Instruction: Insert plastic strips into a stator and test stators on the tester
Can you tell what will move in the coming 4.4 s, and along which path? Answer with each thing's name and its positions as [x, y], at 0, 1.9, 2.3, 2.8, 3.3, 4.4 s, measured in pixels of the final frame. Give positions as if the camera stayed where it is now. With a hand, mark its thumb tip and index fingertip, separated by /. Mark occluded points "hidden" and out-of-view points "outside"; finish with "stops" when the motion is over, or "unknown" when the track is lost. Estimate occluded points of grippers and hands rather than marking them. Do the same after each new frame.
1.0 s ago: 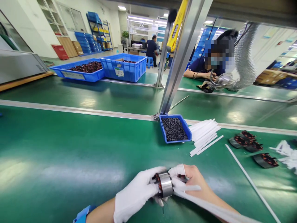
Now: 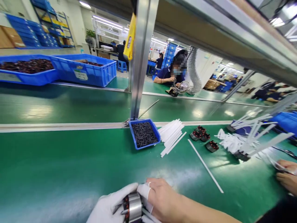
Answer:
steel stator with copper windings: hidden [113, 192] [122, 196] [130, 189] [137, 189] [143, 200]
white plastic strip: [151, 216] [153, 179] hidden hidden hidden hidden
white plastic strip: [205, 165] [191, 142] [157, 170] [161, 171] [157, 171] [165, 195]
right hand: [150, 203]/[144, 198] [195, 145]/[193, 146] [160, 169]/[157, 171] [156, 174]/[157, 176] [144, 188]/[142, 185] [149, 193]/[140, 195]

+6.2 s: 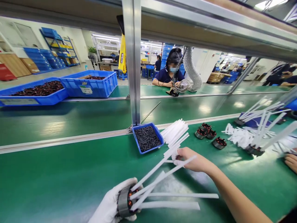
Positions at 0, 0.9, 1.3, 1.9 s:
steel stator with copper windings: [126, 201] [141, 197] [144, 198] [143, 208]
white plastic strip: [174, 162] [170, 183] [170, 183] [170, 188]
left hand: [136, 189]/[135, 180] [143, 194]/[142, 179] [142, 195]/[145, 180] [142, 205]/[154, 187]
right hand: [175, 165]/[174, 167] [149, 193]/[148, 199] [150, 193]/[148, 198] [153, 199]/[149, 207]

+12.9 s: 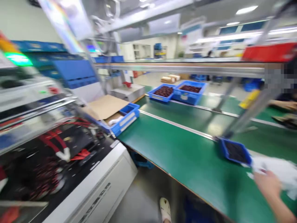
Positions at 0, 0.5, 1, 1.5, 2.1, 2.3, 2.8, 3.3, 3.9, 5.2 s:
small blue tray of black sleeves: [236, 152] [178, 134] [143, 123] [129, 117] stops
small dark wound stator: hidden hidden hidden [66, 180] [66, 137] [65, 139] [62, 137] [63, 137] [67, 138] [67, 139]

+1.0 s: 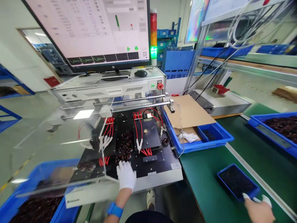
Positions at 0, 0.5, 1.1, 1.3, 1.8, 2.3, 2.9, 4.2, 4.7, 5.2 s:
small blue tray of black sleeves: [238, 182] [222, 160] stops
small dark wound stator: hidden [134, 167] [147, 130] stops
left hand: [132, 171]/[127, 163] [135, 168]/[134, 168] [143, 133]/[147, 132] [141, 134]/[147, 131] [143, 126]/[144, 126] [148, 126]/[146, 127] [149, 132]/[147, 127] [149, 132]/[147, 126] [148, 132]/[147, 126] [148, 133]/[141, 123]
right hand: [243, 188]/[259, 191] [226, 165]/[229, 165] [231, 168]/[230, 168] [232, 170]/[230, 169] [233, 166]/[232, 167] [159, 134]/[156, 134] [147, 122]/[148, 122] [151, 123]/[149, 122] [149, 125]/[148, 126] [145, 126]/[147, 129]

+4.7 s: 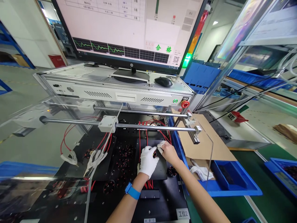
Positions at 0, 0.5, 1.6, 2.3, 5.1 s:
small dark wound stator: [155, 154] [154, 154] [151, 154] [152, 154] [150, 163]
white test clip with red lead: [171, 153] [171, 153] [171, 153] hidden [156, 154]
left hand: [156, 158]/[156, 147] [156, 158]/[148, 142] [153, 157]/[150, 145] [150, 150]/[149, 142] [153, 161]/[155, 160]
right hand: [159, 148]/[157, 147] [154, 149]/[155, 152] [153, 152]/[153, 150] unknown

